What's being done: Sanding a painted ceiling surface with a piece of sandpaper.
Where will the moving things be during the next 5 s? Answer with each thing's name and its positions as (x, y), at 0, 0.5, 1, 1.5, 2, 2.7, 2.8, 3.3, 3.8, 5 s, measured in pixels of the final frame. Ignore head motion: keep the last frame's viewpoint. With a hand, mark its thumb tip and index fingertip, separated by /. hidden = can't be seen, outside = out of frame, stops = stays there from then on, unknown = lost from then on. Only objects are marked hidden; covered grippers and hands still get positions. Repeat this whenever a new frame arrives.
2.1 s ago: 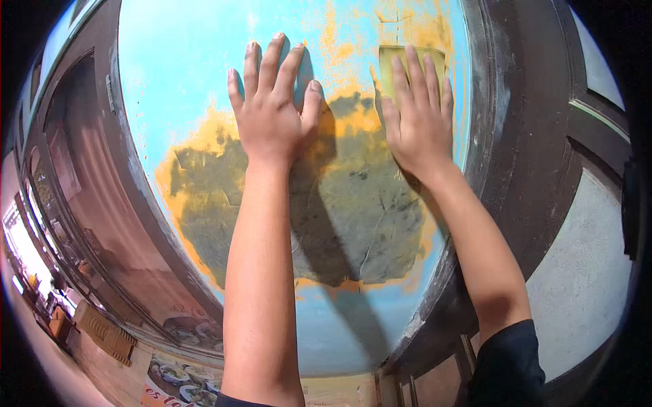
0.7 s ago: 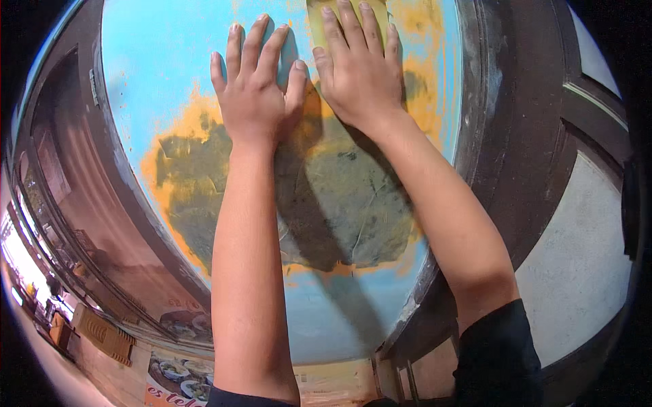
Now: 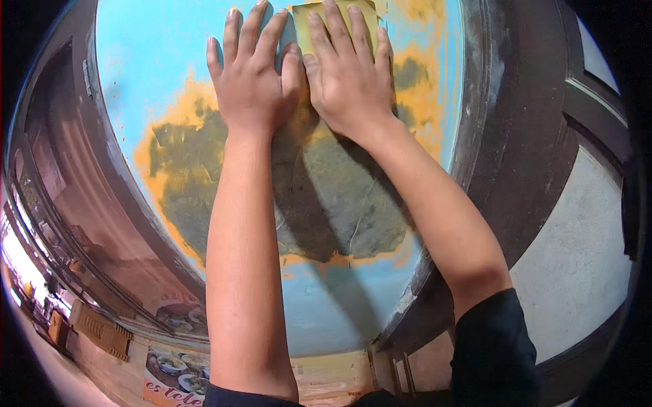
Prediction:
yellow-green sandpaper sheet: (335, 44) (338, 47) (356, 56) (377, 70) (402, 49) (419, 35) (423, 40) (431, 29) (424, 36) (371, 26)
right hand: (308, 54)/(318, 12) (311, 60)/(321, 17) (333, 66)/(341, 25) (351, 78)/(357, 37) (374, 54)/(388, 14) (394, 37)/(405, 1) (396, 44)/(408, 9) (395, 23)/outside (387, 30)/outside (336, 17)/outside

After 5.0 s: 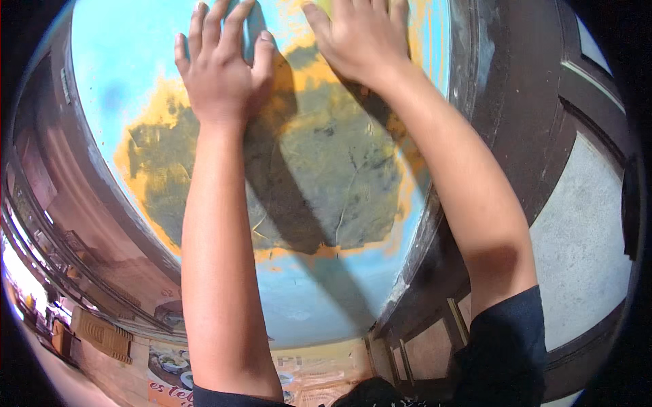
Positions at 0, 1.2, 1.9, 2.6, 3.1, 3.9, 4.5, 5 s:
yellow-green sandpaper sheet: (346, 8) (306, 11) (302, 17) (313, 4) (327, 8) (336, 24) (359, 13) (371, 21)
left hand: (257, 37)/(242, 1) (252, 39)/(242, 3) (247, 39)/outside (240, 45)/(240, 4) stops
right hand: (308, 0)/outside (266, 10)/outside (267, 22)/outside outside outside (297, 9)/outside outside outside

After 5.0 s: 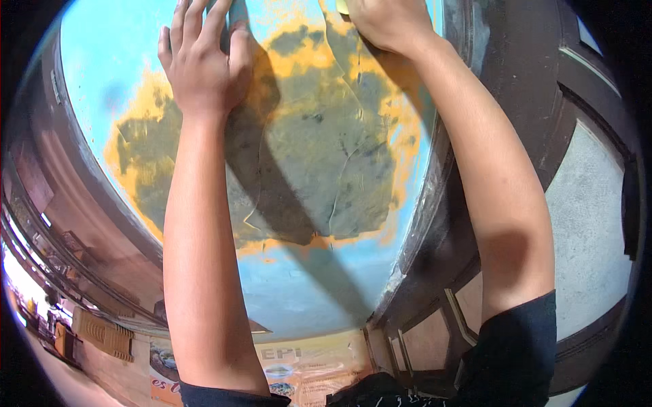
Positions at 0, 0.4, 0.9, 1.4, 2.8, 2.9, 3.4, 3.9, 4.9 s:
yellow-green sandpaper sheet: (362, 4) (375, 10) (392, 14) (394, 15) (356, 12) (354, 9) (343, 8) (325, 7) outside
left hand: (229, 33)/outside (229, 31)/outside (230, 31)/outside (242, 21)/outside (234, 31)/outside (234, 31)/outside (240, 28)/outside (238, 26)/outside (234, 30)/outside
right hand: outside outside outside (371, 3)/outside outside outside (309, 19)/outside (288, 10)/outside unknown

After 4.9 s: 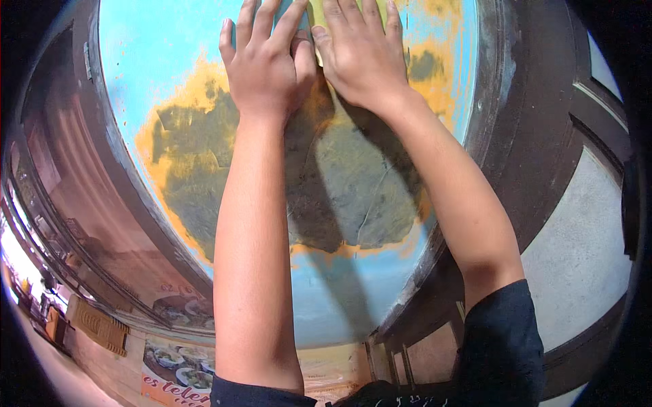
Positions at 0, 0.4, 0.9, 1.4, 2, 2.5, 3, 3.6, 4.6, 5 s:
yellow-green sandpaper sheet: (359, 19) (349, 15) (353, 18) (374, 30) (404, 31) (427, 33) (434, 33) (442, 33) (414, 29) (393, 28)

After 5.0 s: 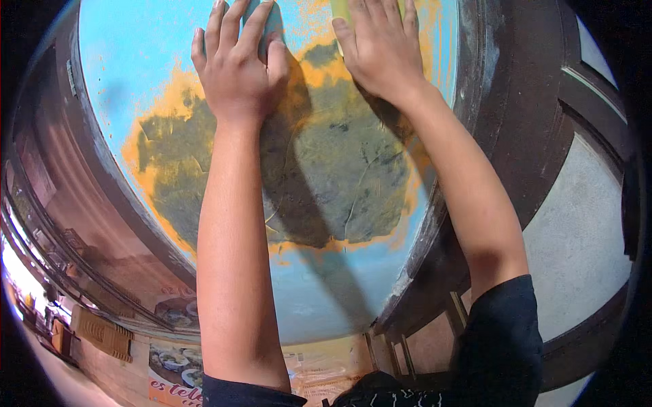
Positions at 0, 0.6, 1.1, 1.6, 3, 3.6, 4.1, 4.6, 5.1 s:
yellow-green sandpaper sheet: (369, 19) hidden hidden hidden (395, 18) (415, 23) (420, 17) (412, 17) (400, 19)
left hand: (265, 41)/(261, 1) (265, 40)/(262, 0) (264, 37)/(276, 1) unknown

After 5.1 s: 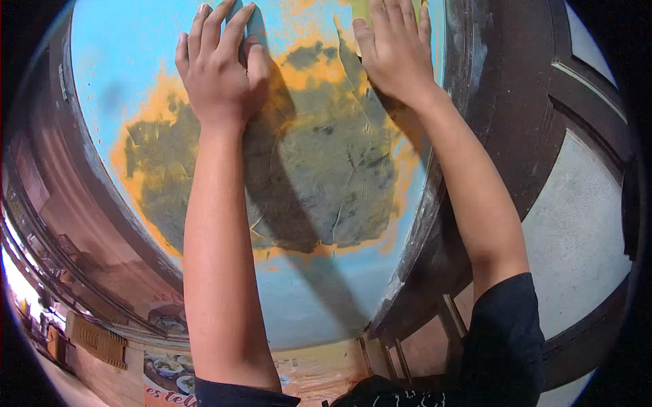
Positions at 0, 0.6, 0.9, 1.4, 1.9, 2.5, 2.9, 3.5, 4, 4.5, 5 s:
yellow-green sandpaper sheet: (387, 21) (367, 17) (350, 10) (325, 8) (310, 13) (292, 19) (293, 18) (319, 26) (367, 19) (395, 30) (405, 26)
left hand: (253, 40)/(262, 3) (250, 50)/(247, 6) (249, 47)/(247, 6) (251, 45)/(248, 5) (247, 45)/(238, 1) (246, 33)/(238, 2) (238, 39)/(234, 3) unknown
right hand: (360, 15)/outside (332, 8)/outside (317, 5)/outside outside unknown

